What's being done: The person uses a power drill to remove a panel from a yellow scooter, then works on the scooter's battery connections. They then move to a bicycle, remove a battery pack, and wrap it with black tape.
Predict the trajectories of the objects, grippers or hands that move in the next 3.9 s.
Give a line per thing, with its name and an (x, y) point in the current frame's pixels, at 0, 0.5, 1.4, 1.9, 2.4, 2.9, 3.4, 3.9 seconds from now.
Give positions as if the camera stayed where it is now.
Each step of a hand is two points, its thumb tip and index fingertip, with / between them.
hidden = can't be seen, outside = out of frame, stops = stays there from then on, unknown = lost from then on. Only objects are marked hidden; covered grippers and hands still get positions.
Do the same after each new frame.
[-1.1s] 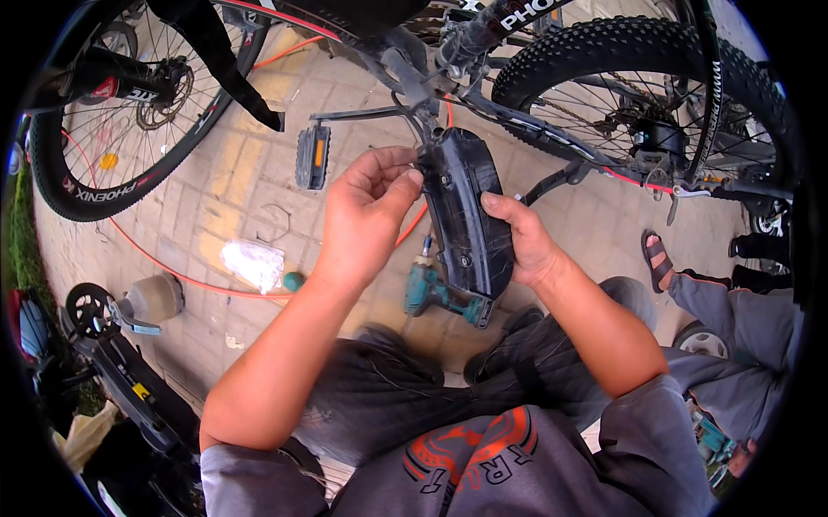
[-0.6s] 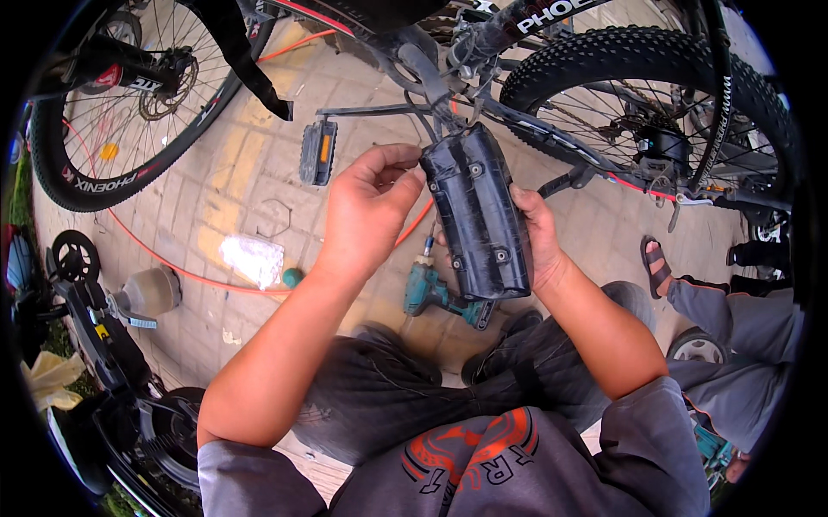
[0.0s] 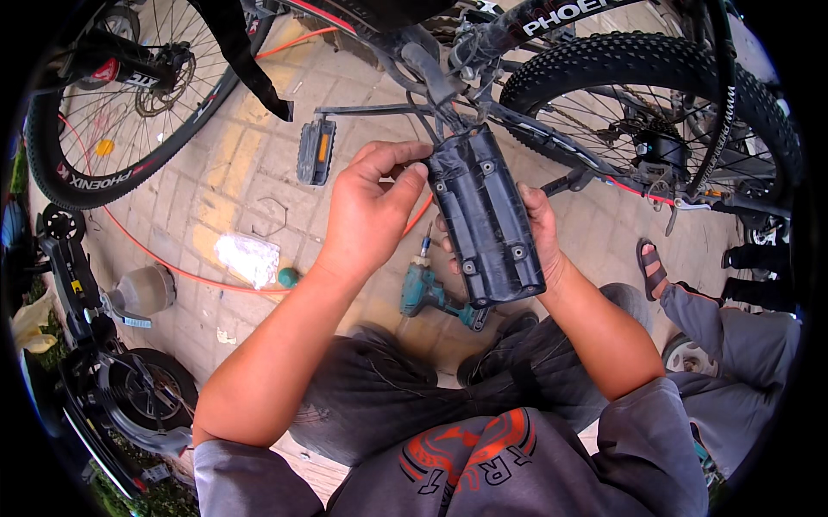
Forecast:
black plastic battery box with cables: (485, 217) (465, 222) (444, 209) (429, 217) (419, 232) (418, 227) (380, 229) (372, 229)
left hand: (422, 171)/(426, 154) (440, 177)/(426, 159) (448, 217)/(433, 177) (427, 213)/(439, 198) (394, 217)/(435, 199) (394, 199)/(451, 184) (338, 171)/(413, 195) (334, 163)/(412, 199)
right hand: (526, 182)/(450, 193) (460, 235)/(477, 179) (442, 270)/(477, 198) (429, 295)/(449, 220) (481, 208)/(487, 193) (467, 194)/(452, 166) (463, 192)/(448, 164) (469, 186)/(454, 161)

